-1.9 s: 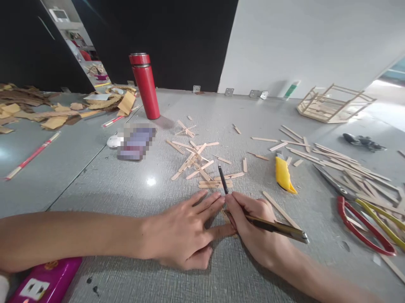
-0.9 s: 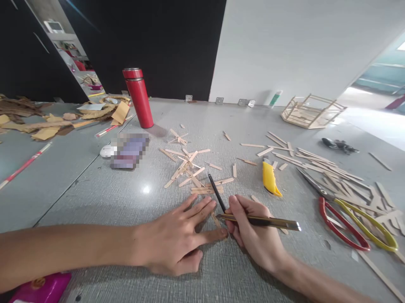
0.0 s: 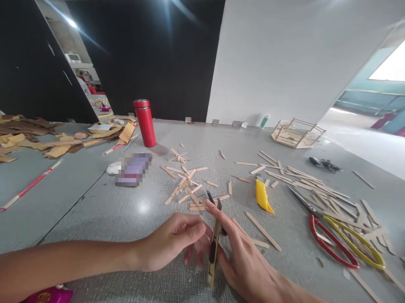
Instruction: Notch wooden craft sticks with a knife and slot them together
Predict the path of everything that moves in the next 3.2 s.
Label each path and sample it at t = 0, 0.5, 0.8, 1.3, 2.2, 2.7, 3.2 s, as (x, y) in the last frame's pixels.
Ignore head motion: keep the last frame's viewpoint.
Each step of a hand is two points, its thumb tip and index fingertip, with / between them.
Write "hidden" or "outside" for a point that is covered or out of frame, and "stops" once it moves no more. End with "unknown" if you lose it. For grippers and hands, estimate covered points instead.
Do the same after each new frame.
gold and black metal utility knife: (215, 242) (206, 239) (205, 238) (205, 238) (261, 248) (253, 238) (246, 240)
wooden craft stick: (207, 231) (201, 222) (201, 222) (201, 222) (200, 236) (209, 240) (209, 242)
left hand: (208, 227)/(212, 248) (212, 237)/(210, 261) (213, 241)/(207, 259) (213, 243)/(203, 260) (199, 244)/(202, 241) (203, 294)/(223, 254) (208, 290)/(224, 254)
right hand: (222, 241)/(211, 206) (219, 239)/(218, 203) (218, 239)/(212, 204) (219, 240)/(212, 204) (231, 215)/(224, 220) (216, 218)/(224, 238) (214, 219)/(224, 242)

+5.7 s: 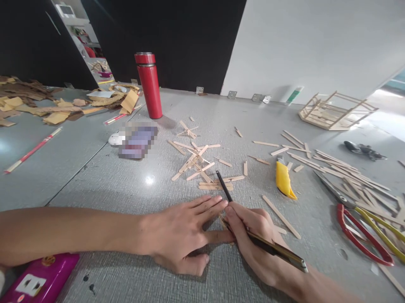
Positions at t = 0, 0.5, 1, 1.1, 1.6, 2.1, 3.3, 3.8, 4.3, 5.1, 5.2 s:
gold and black metal utility knife: (267, 245) (266, 225) (269, 227) (268, 229) (269, 226) (271, 260) (284, 231) (272, 232) (268, 230) (271, 229) (268, 226)
wooden craft stick: (226, 226) (226, 225) (222, 218) (222, 220) (220, 222) (220, 222) (216, 218) (217, 225) stops
left hand: (208, 262)/(239, 236) (208, 259)/(238, 238) (211, 254)/(230, 237) (212, 255)/(230, 236) (210, 251)/(229, 236) (209, 252)/(226, 240) (201, 243)/(220, 238) (198, 263)/(219, 243) (200, 260)/(220, 242) (202, 264)/(219, 241) (202, 264)/(218, 241)
right hand: (228, 210)/(238, 232) (226, 204)/(242, 226) (226, 204)/(240, 229) (226, 206)/(242, 229) (223, 212)/(240, 232) (230, 218)/(239, 240) (236, 203)/(245, 228) (226, 205)/(238, 230) stops

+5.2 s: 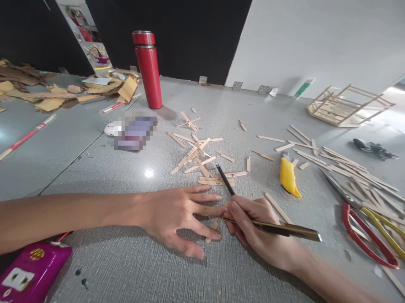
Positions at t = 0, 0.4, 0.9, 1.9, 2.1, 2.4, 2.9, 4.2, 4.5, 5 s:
gold and black metal utility knife: (273, 227) (273, 233) (274, 228) (273, 227) (272, 229) (270, 230) (272, 237) (245, 194) (240, 191) (240, 191)
left hand: (201, 263)/(218, 239) (201, 262)/(219, 238) (200, 262)/(219, 239) (201, 260)/(219, 239) (201, 259)/(219, 239) (201, 259)/(219, 239) (202, 257)/(219, 239) (200, 247)/(220, 241) stops
right hand: (226, 203)/(237, 231) (222, 206)/(237, 229) (226, 205)/(237, 230) (225, 203)/(235, 230) (224, 204)/(237, 231) (223, 204)/(236, 231) (223, 208)/(237, 229) (226, 195)/(233, 215) (223, 196)/(231, 207) (221, 197)/(230, 209)

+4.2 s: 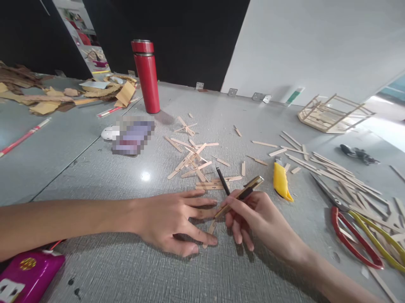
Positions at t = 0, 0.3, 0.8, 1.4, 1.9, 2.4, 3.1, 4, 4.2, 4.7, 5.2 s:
gold and black metal utility knife: (239, 198) (235, 195) (234, 195) (235, 196) (225, 195) (234, 196) (274, 236) (260, 221) (259, 222) stops
wooden craft stick: (212, 226) (212, 226) (213, 226) (213, 226) (213, 227) (212, 227) (209, 225) (209, 216) (209, 220) (210, 224) (211, 223)
left hand: (196, 251)/(215, 244) (196, 251)/(216, 245) (195, 248)/(217, 244) (198, 250)/(216, 243) (198, 252)/(216, 244) (196, 251)/(215, 242) (199, 251)/(211, 244) (198, 229)/(207, 227) (194, 231)/(210, 231) (192, 236)/(212, 235) (192, 235)/(213, 237)
right hand: (220, 199)/(228, 219) (218, 200)/(226, 210) (216, 201)/(225, 213) (215, 200)/(229, 221) (214, 197)/(222, 221) (218, 201)/(222, 224) (225, 212)/(231, 223) (218, 198)/(227, 221) (216, 200)/(226, 225) (215, 206)/(228, 229) (214, 208)/(228, 230)

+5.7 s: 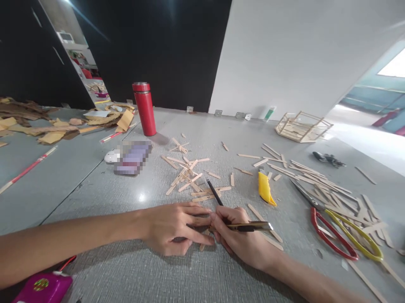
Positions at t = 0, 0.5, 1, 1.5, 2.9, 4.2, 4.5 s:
gold and black metal utility knife: (244, 226) (238, 229) (242, 227) (240, 228) (243, 226) (262, 228) (262, 231)
wooden craft stick: (207, 233) (206, 234) (206, 233) (206, 233) (206, 233) (206, 212) (208, 211)
left hand: (188, 242)/(212, 247) (192, 245)/(209, 248) (190, 247)/(209, 248) (192, 247)/(210, 249) (190, 243)/(210, 248) (194, 231)/(206, 232) (194, 208)/(200, 210)
right hand: (209, 214)/(222, 235) (208, 216)/(220, 238) (209, 213)/(221, 237) (209, 215)/(218, 235) (208, 213)/(220, 237) (222, 205)/(227, 223) (220, 209)/(225, 223)

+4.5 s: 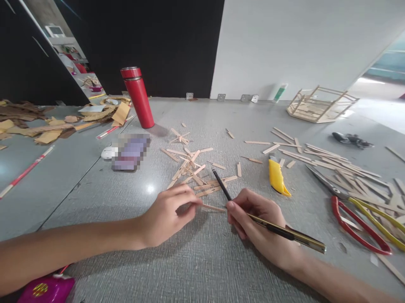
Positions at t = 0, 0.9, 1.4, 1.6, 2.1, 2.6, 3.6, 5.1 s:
gold and black metal utility knife: (277, 229) (266, 224) (263, 229) (261, 234) (259, 230) (250, 224) (256, 224) (248, 214)
wooden craft stick: (213, 207) (214, 218) (216, 230) stops
left hand: (197, 204)/(204, 207) (207, 251)/(215, 224) (207, 260)/(225, 230) (207, 261)/(228, 230) (206, 259)/(228, 234) (203, 252)/(227, 233) stops
right hand: (227, 205)/(233, 219) (225, 204)/(232, 224) (225, 204)/(233, 231) (223, 205)/(231, 231) (221, 207)/(231, 232) (215, 205)/(229, 230) (218, 204)/(227, 229) (211, 207)/(223, 223)

